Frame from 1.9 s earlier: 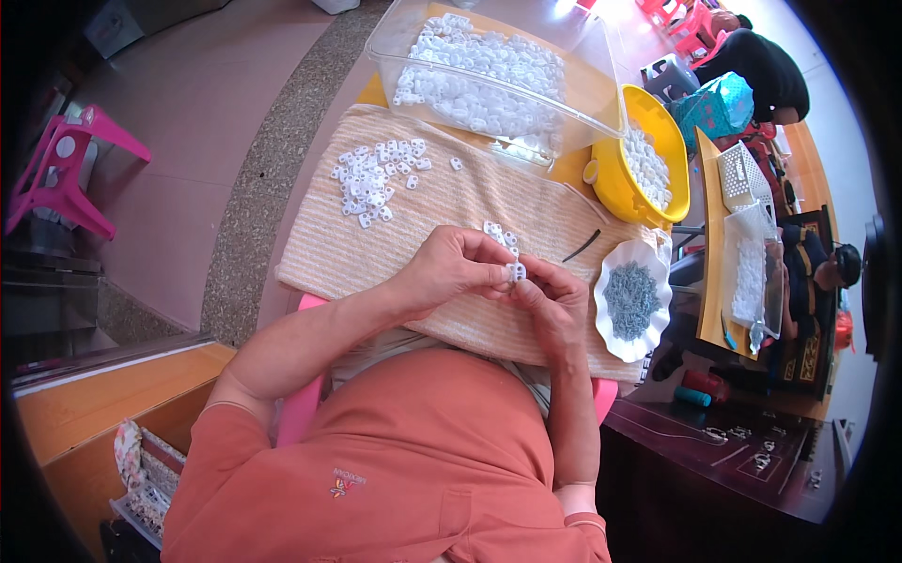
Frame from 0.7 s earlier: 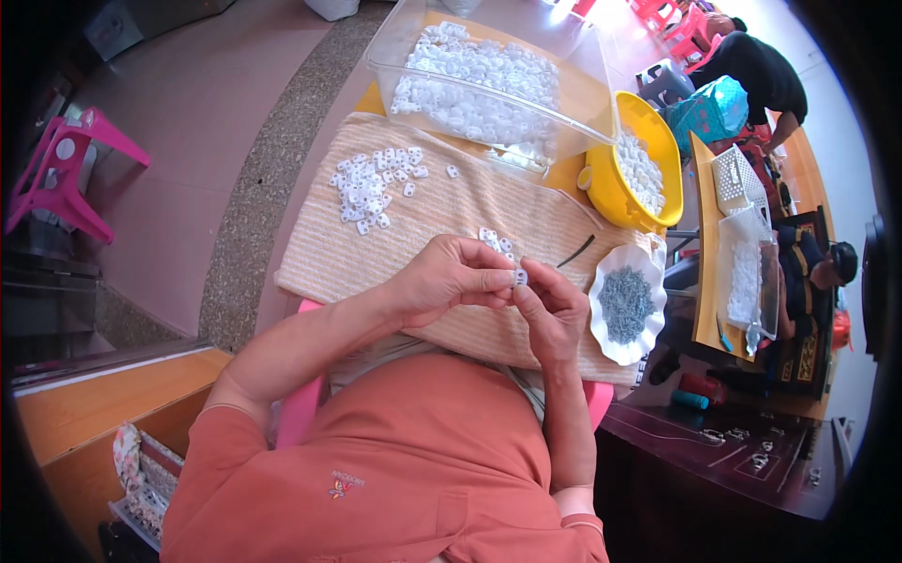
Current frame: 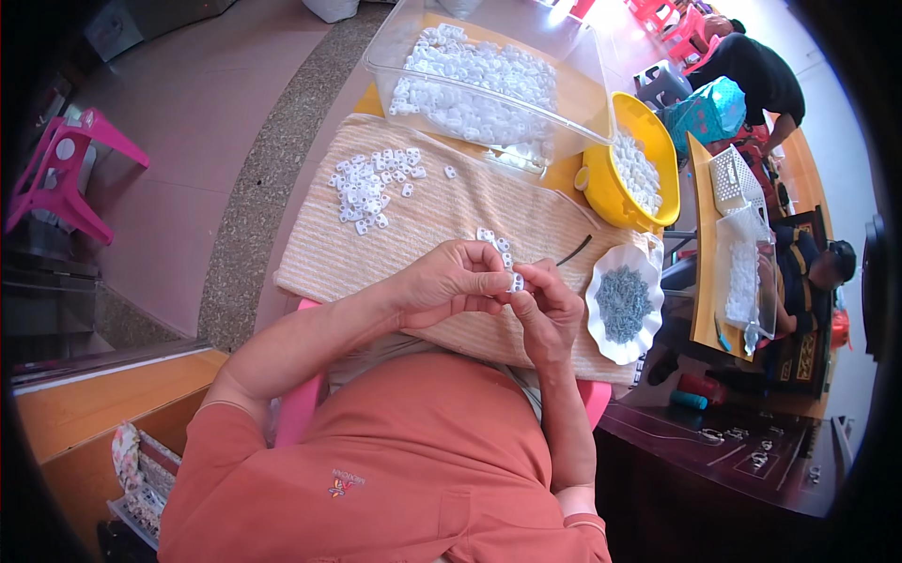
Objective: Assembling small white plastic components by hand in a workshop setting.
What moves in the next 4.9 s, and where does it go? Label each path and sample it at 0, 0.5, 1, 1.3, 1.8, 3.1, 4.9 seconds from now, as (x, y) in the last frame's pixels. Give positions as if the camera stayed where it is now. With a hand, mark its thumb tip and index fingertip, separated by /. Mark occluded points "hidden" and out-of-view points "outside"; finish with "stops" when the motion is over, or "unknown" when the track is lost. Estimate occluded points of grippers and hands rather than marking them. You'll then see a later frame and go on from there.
small white plastic assembly: (516, 283) (514, 287) (618, 215) hidden hidden hidden hidden
clear plastic bin of white parts: (485, 86) (485, 86) (485, 86) (485, 86) (485, 86) (481, 68) (474, 58)
left hand: (505, 273)/(503, 277) (504, 277)/(500, 281) (506, 273)/(503, 273) (501, 270)/(499, 267) (502, 270)/(499, 263) (381, 51)/(350, 46) (358, 47)/(371, 24)
right hand: (509, 291)/(514, 265) (499, 291)/(505, 269) (620, 220)/(627, 214) (601, 201)/(609, 183) (478, 187)/(477, 172) (576, 152)/(592, 124) (591, 162)/(612, 169)

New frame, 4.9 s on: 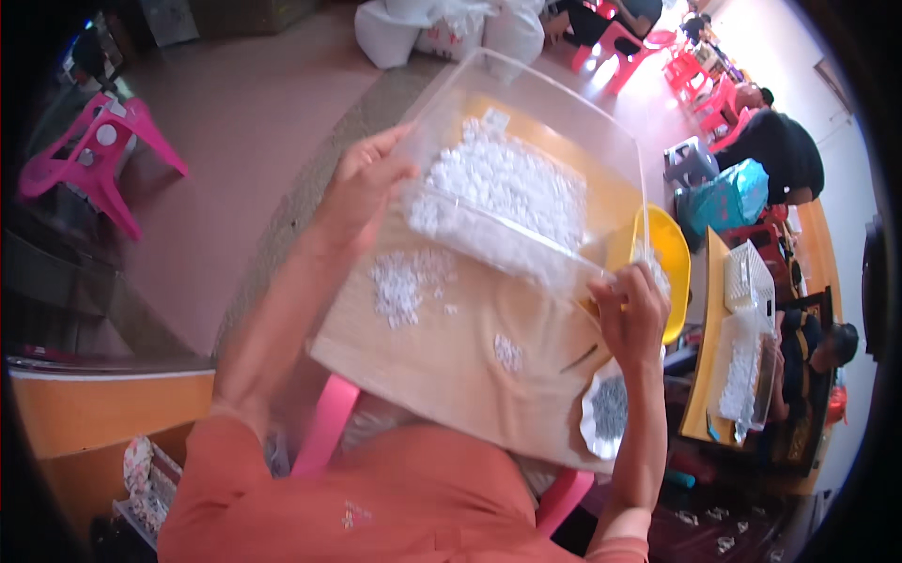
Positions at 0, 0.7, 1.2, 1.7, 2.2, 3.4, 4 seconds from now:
handful of white plastic parts: hidden hidden hidden hidden (487, 167) (588, 172) (534, 304)
left hand: (411, 169)/(424, 135) (430, 179)/(444, 145) (429, 193)/(443, 154) (434, 193)/(443, 155) (431, 195)/(440, 156) (419, 212)/(407, 185) (482, 368)/(488, 341)
right hand: (605, 299)/(622, 307) (596, 282)/(609, 287) (540, 216)/(558, 179) (479, 207)/(504, 162) (475, 180)/(483, 159) (565, 178)/(585, 197) (521, 310)/(535, 316)

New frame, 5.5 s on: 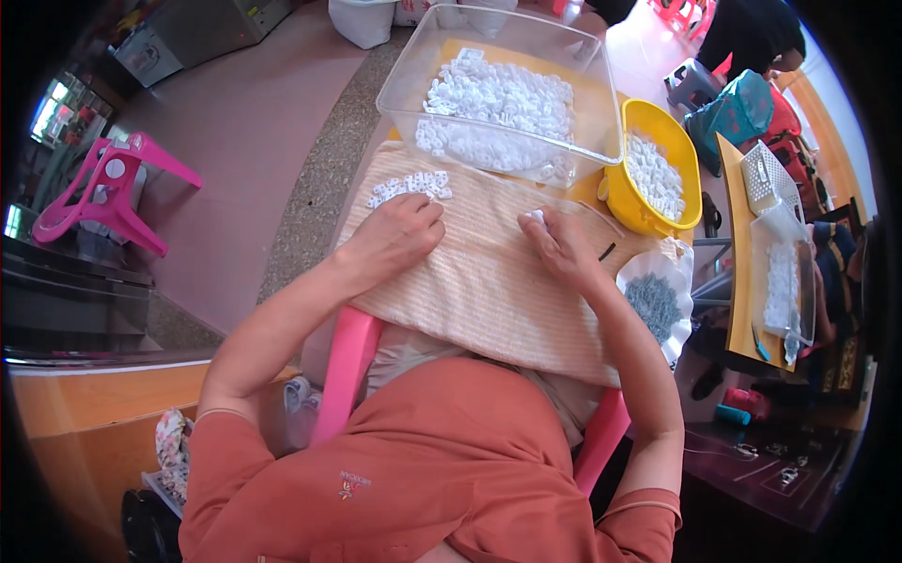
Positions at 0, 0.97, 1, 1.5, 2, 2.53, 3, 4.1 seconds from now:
handful of white plastic parts: (538, 217) (525, 241) stops
left hand: (428, 236)/(427, 232) (477, 258)/(483, 244) (477, 258)/(482, 244) (472, 195)/(475, 159) (468, 161)/(473, 130) (472, 162)/(476, 128) stops
right hand: (524, 219)/(538, 234) (550, 221)/(548, 205) (562, 202)/(561, 186) (502, 124)/(495, 83) (460, 113)/(478, 78) (462, 92)/(465, 81) (482, 83)/(495, 82) (489, 115)/(487, 83)

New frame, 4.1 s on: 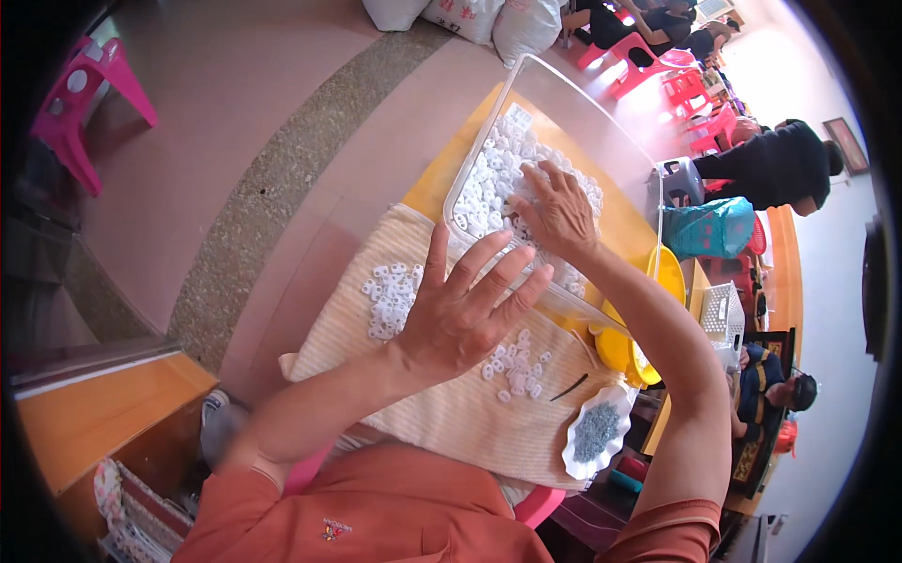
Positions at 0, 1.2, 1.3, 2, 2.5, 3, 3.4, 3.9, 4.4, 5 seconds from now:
handful of white plastic parts: (527, 190) (592, 197) (611, 210) (514, 339) (513, 350) (519, 363) stops
left hand: (513, 303)/(539, 271) (507, 301)/(539, 275) (510, 307)/(542, 284) (489, 365)/(502, 342) (487, 367)/(497, 347) (485, 368)/(493, 356) (481, 369)/(484, 362) (481, 377)/(484, 369) (495, 376)/(490, 366) (491, 360)/(489, 354)
right hand: (519, 204)/(530, 165) (599, 188)/(599, 202) (622, 198)/(612, 214) (510, 348)/(519, 349) (516, 366)/(524, 348) (544, 378)/(548, 368) (529, 397)/(534, 390) (510, 402)/(519, 390) (516, 401)/(525, 393) (516, 403)/(523, 398)

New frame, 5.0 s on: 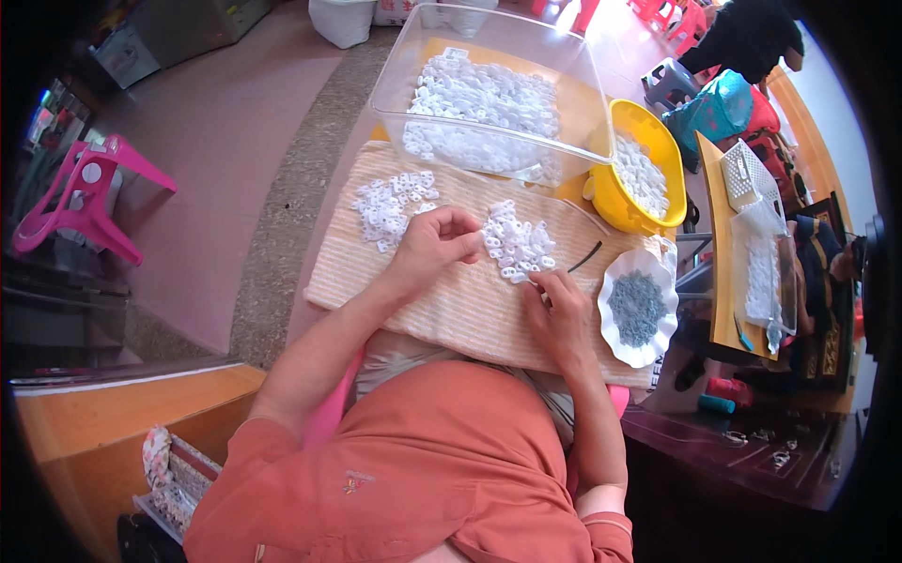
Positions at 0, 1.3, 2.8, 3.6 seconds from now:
left hand: (480, 236)/(479, 234) (426, 236)/(424, 228) (478, 278)/(482, 267) (484, 289)/(489, 278)
right hand: (532, 287)/(537, 279) (548, 305)/(551, 298) (602, 338)/(620, 324) (602, 337)/(615, 326)

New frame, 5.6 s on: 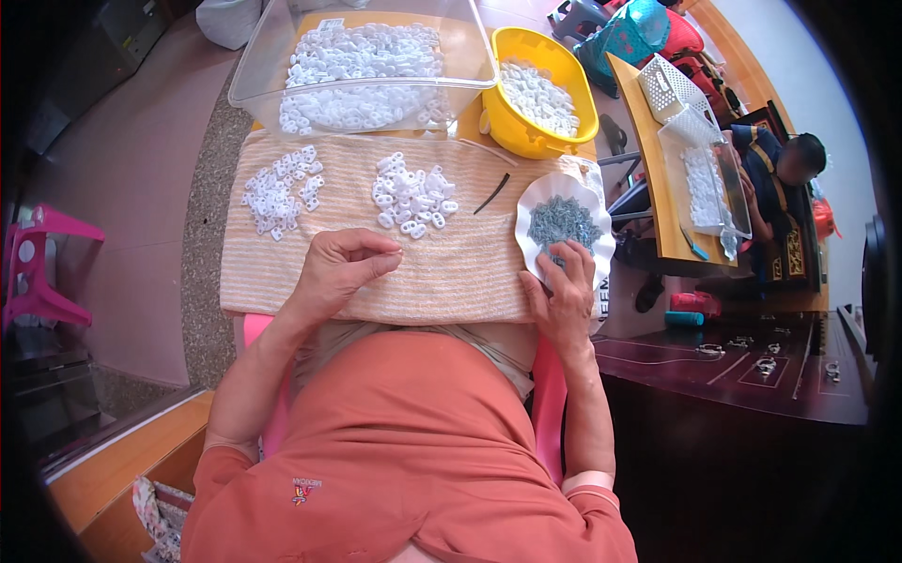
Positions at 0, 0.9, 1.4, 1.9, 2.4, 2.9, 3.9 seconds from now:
small white plastic piece: hidden (400, 253) (404, 262) (482, 299) (470, 293) (457, 268) (453, 276)
tiny metal spring: hidden hidden (549, 272) (522, 273) (494, 275) (465, 276) (459, 275)
right hand: (529, 275)/(544, 260) (538, 279)/(544, 274) (549, 273)/(554, 271) (472, 312)/(484, 305) (468, 317)/(460, 317) (470, 280)/(468, 273) (465, 278)/(462, 274)

